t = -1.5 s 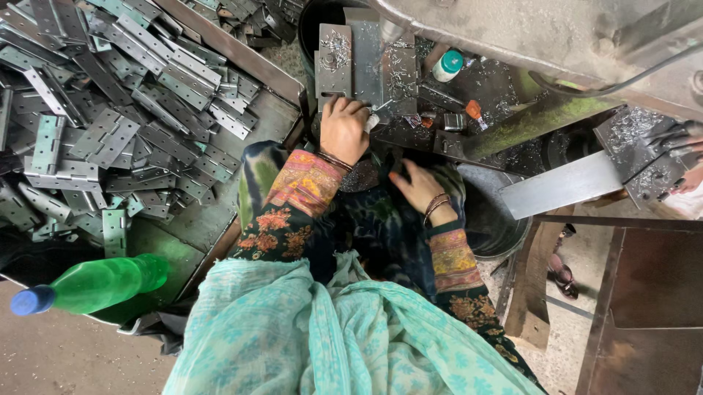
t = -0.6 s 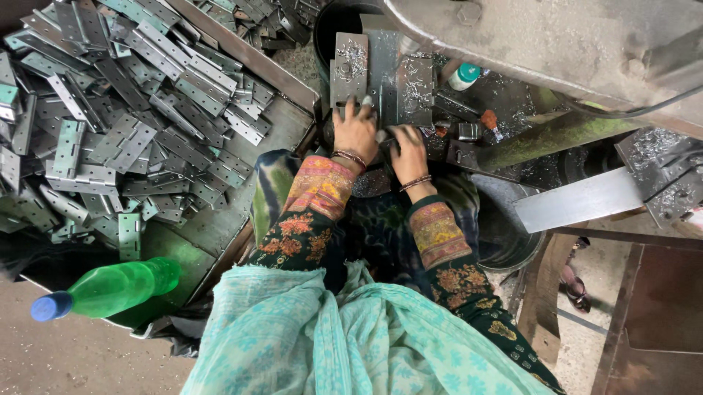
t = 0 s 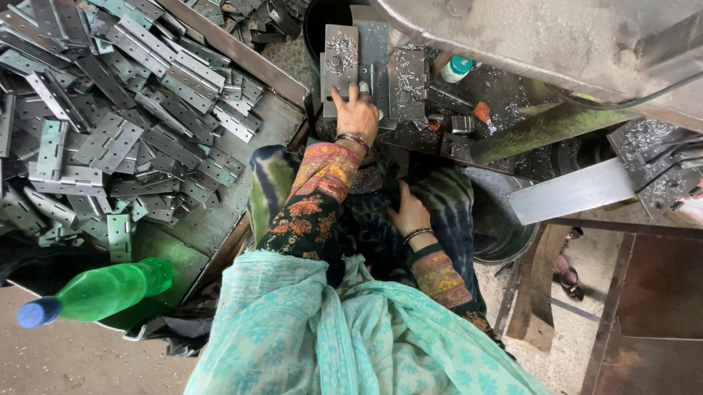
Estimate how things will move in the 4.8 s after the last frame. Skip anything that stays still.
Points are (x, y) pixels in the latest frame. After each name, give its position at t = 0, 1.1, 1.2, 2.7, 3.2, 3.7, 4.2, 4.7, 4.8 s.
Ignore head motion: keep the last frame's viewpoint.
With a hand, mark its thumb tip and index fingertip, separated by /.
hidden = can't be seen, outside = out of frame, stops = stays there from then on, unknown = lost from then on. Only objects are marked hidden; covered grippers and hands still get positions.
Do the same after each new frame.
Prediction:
steel hinge: (373, 87) (375, 71) (377, 70) (376, 45) (368, 49) stops
steel hinge: hidden hidden hidden hidden (210, 114) (229, 113) (235, 136) (230, 127) (227, 128)
left hand: (372, 113)/(368, 110) (369, 95)/(369, 83) (369, 92)/(368, 81) (373, 91)/(370, 74) (250, 124)/(236, 107) (254, 147)/(245, 129) (261, 163)/(259, 159) (253, 138)/(242, 128) (249, 139)/(237, 131)

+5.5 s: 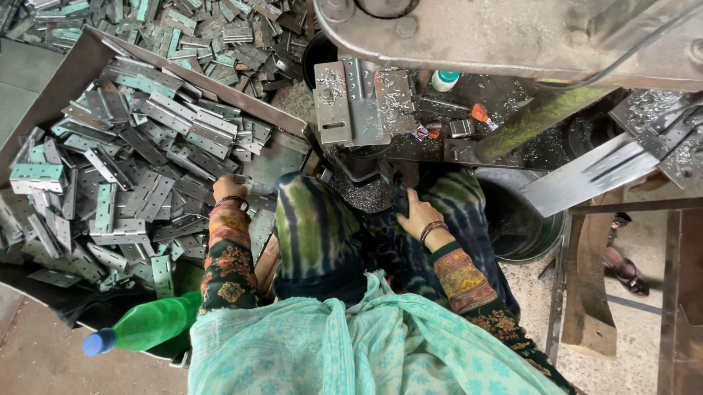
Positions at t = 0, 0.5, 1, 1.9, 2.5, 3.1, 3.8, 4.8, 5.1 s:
steel hinge: (359, 79) (359, 79) (359, 79) (363, 64) (361, 60) (363, 57) hidden hidden hidden
steel hinge: (237, 183) (287, 128) (365, 117) (369, 106) (368, 99) (372, 91) (366, 94) (367, 75) (364, 88)
black machine lever handle: (400, 197) (399, 200) (402, 201) (405, 213) (407, 210) (410, 214) (404, 220) (404, 211) (404, 203)
left hand: (249, 183)/(242, 176) (289, 130)/(284, 126) (368, 149)/(374, 133) (366, 135)/(364, 125) (366, 130)/(363, 118) (367, 130)/(366, 115) (365, 119)/(362, 111) (364, 112)/(363, 98) (363, 129)/(360, 122)
right hand: (398, 218)/(411, 189) (398, 219)/(411, 187) (401, 219)/(414, 189) (398, 226)/(414, 198) (403, 224)/(415, 196) (403, 227)/(418, 202) (398, 231)/(413, 206) (399, 224)/(413, 199) (402, 220)/(416, 192)

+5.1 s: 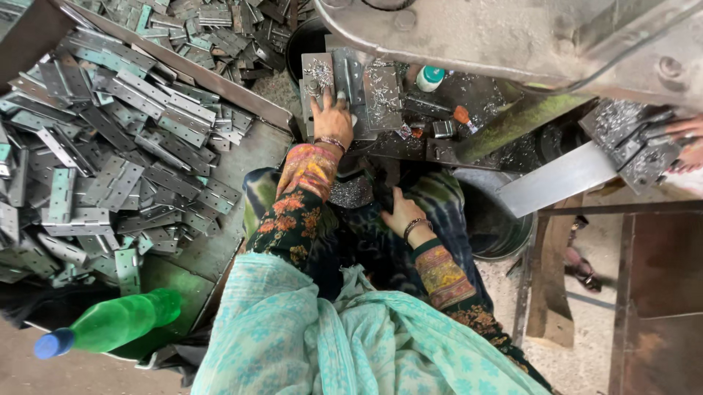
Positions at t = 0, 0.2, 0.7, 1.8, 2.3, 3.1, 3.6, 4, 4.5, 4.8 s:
steel hinge: (348, 79) (350, 108) (352, 112) (357, 113) (354, 106) (352, 92) stops
left hand: (347, 121)/(344, 114) (349, 141)/(344, 137) (352, 139)/(349, 132) (352, 133)/(345, 113) (355, 132)/(351, 127) (350, 116)/(349, 111) (348, 121)/(348, 113) stops
right hand: (383, 214)/(397, 187) (382, 211)/(396, 185) (382, 210)/(398, 182) (369, 154)/(365, 132) (387, 216)/(397, 187) (388, 218)/(401, 187) (387, 217)/(399, 187) stops

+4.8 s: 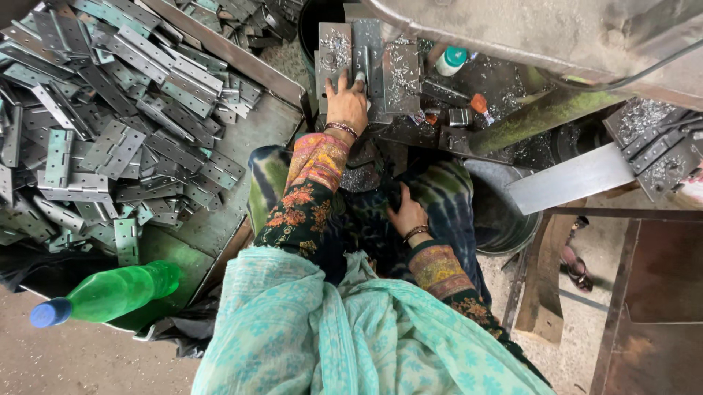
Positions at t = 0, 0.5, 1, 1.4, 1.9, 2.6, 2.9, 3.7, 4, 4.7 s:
steel hinge: (368, 68) (368, 71) (367, 73) (369, 70) (377, 73) (369, 57) (366, 56) (366, 45) (361, 50) (361, 50)
left hand: (360, 108)/(359, 99) (360, 110)/(362, 92) (356, 111)/(360, 94) (357, 110)/(359, 99) (363, 107)/(363, 96) (364, 93)/(362, 85) (363, 99)/(360, 90) (369, 94)/(365, 73) (312, 86)/(300, 68) (248, 189)/(235, 174)

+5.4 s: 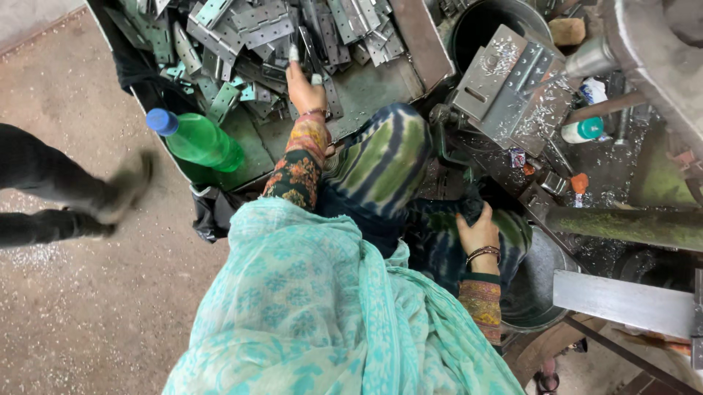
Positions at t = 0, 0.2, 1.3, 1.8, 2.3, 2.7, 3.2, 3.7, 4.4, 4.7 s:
steel hinge: (305, 50) (317, 48) (498, 109) (502, 111) (502, 118) (502, 117) (504, 118) (503, 116) (508, 109) (512, 103)
black machine lever handle: (471, 204) (470, 207) (468, 208) (472, 202) hidden hidden hidden hidden (453, 217) (465, 211)
left hand: (313, 79)/(295, 56) (326, 82)/(316, 65) (479, 143)/(493, 131) (476, 147)/(496, 132) (478, 142)/(481, 130) (477, 143)/(476, 133) (474, 145)/(477, 133) (480, 139)/(486, 123) (486, 126)/(484, 119) (486, 123)/(490, 114)
right hand: (458, 216)/(487, 200) (456, 216)/(487, 201) (456, 221)/(487, 205) (459, 212)/(494, 197) (473, 165)/(511, 134) (462, 173)/(512, 135) (465, 174)/(510, 135) (467, 175)/(509, 135) (437, 222)/(467, 206) (451, 219)/(480, 204)

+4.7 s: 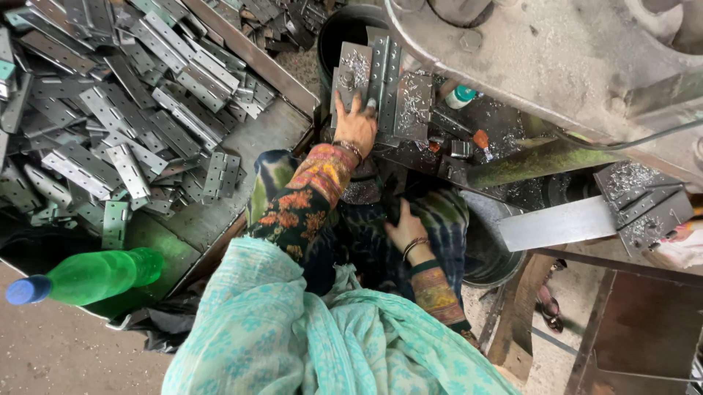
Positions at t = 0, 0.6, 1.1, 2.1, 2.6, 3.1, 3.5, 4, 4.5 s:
steel hinge: (382, 102) (378, 94) (378, 84) (383, 66) (376, 113) (382, 127) (412, 133) (380, 118) (381, 104)
black machine lever handle: (392, 210) (385, 217) (380, 220) (383, 215) (392, 199) (394, 199) (394, 196) (395, 192) (396, 189)
left hand: (369, 128)/(370, 118) (368, 123)/(371, 112) (369, 113)/(369, 104) (372, 93)/(373, 83) (365, 145)/(366, 135) (369, 151)/(376, 134) (392, 133)/(392, 127) (371, 125)/(372, 103) (374, 131)/(372, 125)
right hand: (384, 223)/(403, 197) (379, 229)/(398, 202) (374, 229)/(393, 205) (375, 227)/(394, 202) (387, 216)/(406, 190) (387, 214)/(406, 190) (421, 151)/(428, 140) (381, 155)/(380, 131) (393, 209)/(409, 176)

